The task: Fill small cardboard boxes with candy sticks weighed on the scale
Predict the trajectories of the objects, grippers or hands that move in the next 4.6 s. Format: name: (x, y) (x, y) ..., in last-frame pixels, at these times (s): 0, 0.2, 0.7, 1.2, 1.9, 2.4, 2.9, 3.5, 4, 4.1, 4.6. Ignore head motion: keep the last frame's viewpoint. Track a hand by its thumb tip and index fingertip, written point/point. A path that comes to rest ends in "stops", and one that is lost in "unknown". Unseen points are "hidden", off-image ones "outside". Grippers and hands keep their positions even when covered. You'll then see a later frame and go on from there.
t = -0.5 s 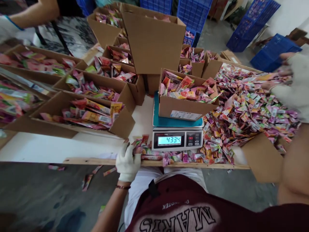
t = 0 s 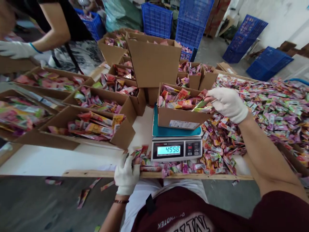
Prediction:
green candy stick: (202, 103) (233, 94) hidden hidden hidden hidden hidden hidden hidden hidden hidden
pink candy stick: hidden hidden hidden (182, 105) (248, 96) hidden hidden hidden hidden hidden hidden
pink candy stick: hidden hidden hidden hidden hidden hidden hidden hidden (173, 92) (175, 88) (238, 66)
right hand: (210, 100)/(205, 100) (253, 84)/(245, 83) (201, 102)/(196, 97) (187, 110)/(181, 105) (258, 92)/(266, 75) (187, 96)/(181, 96) (220, 90)/(220, 83) (258, 74)/(264, 66) (181, 96)/(182, 95) (184, 95)/(185, 95) (242, 79)/(243, 76)

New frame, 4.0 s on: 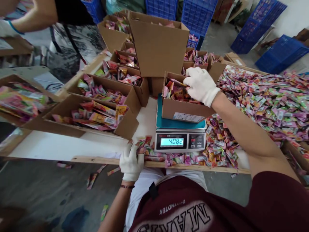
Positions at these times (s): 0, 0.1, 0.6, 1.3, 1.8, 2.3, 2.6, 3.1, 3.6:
small cardboard box of candy sticks: (91, 118) (91, 118) (91, 118) (91, 118) (91, 118) (91, 118) (91, 118) (74, 114) (45, 108)
pink candy stick: (179, 82) (181, 78) (254, 54) hidden hidden hidden hidden hidden hidden
left hand: (142, 149)/(139, 144) (142, 149)/(139, 144) (143, 149)/(139, 145) (141, 150)/(139, 146) (151, 126)/(151, 114) (131, 146)/(125, 135) (134, 127)/(112, 107) (119, 113)/(117, 101) (139, 142)/(138, 144)
right hand: (187, 88)/(188, 86) (191, 86)/(192, 86) (257, 70)/(258, 66) (210, 111)/(207, 106) (186, 87)/(174, 85) (267, 75)/(269, 59) (225, 103)/(222, 87) (204, 111)/(204, 108) (203, 109)/(203, 101)

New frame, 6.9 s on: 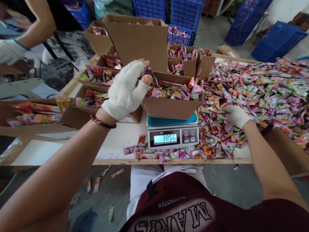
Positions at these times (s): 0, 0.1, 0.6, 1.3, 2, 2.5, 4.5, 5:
small cardboard box of candy sticks: (173, 98) (173, 98) (173, 98) (173, 98) (173, 98) (173, 98) (67, 138) (59, 118)
pink and white candy stick: hidden (226, 107) (184, 61) (189, 83) (189, 83) (189, 83) hidden hidden
orange candy stick: hidden hidden hidden (248, 66) (165, 89) hidden hidden hidden
left hand: (151, 78)/(150, 65) (150, 79)/(150, 64) (140, 86)/(140, 65) (127, 89)/(135, 83) (122, 90)/(128, 78) (180, 86)/(185, 83) (50, 159)/(79, 149) (54, 144)/(77, 134)
right hand: (225, 114)/(220, 112) (232, 109)/(225, 108) (189, 59)/(183, 62) (242, 82)/(239, 87) (216, 125)/(215, 122) (234, 98)/(234, 99) (128, 121)/(127, 100) (140, 92)/(138, 82)

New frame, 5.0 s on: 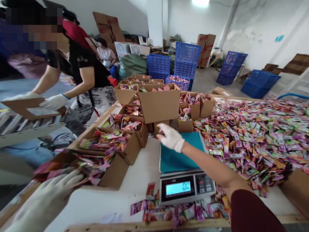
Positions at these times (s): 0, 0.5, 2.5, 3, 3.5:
small cardboard box of candy sticks: (185, 119) (184, 118) (192, 147) stops
small cardboard box of candy sticks: (160, 104) (160, 104) hidden hidden (105, 103)
left hand: (68, 201)/(93, 185) (135, 137)/(139, 107) unknown
right hand: (157, 136)/(156, 127) (185, 121)/(186, 118) unknown

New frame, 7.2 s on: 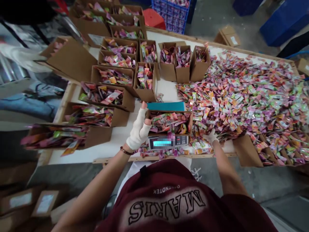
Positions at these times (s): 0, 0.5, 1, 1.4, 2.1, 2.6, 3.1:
handful of candy sticks: hidden (221, 131) (179, 120) (229, 112) (185, 119) (203, 117) (224, 122)
left hand: (150, 122)/(145, 104) (130, 141)/(133, 139) (128, 146)/(132, 141) (125, 137)/(128, 132) (166, 122)/(167, 121) (182, 127)/(180, 117) (161, 125)/(163, 114)

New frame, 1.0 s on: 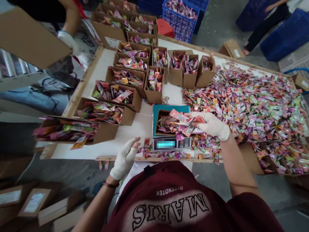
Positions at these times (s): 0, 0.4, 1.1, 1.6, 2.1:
handful of candy sticks: (189, 121) (235, 117) (195, 121) (213, 119) (231, 125)
left hand: (138, 143)/(139, 139) (138, 134)/(140, 129) (179, 122)/(179, 121) (195, 126)/(192, 117) (173, 124)/(175, 115)
right hand: (192, 124)/(187, 120) (236, 120)/(236, 120) (198, 124)/(192, 123) (217, 117)/(212, 118) (229, 120)/(227, 124)

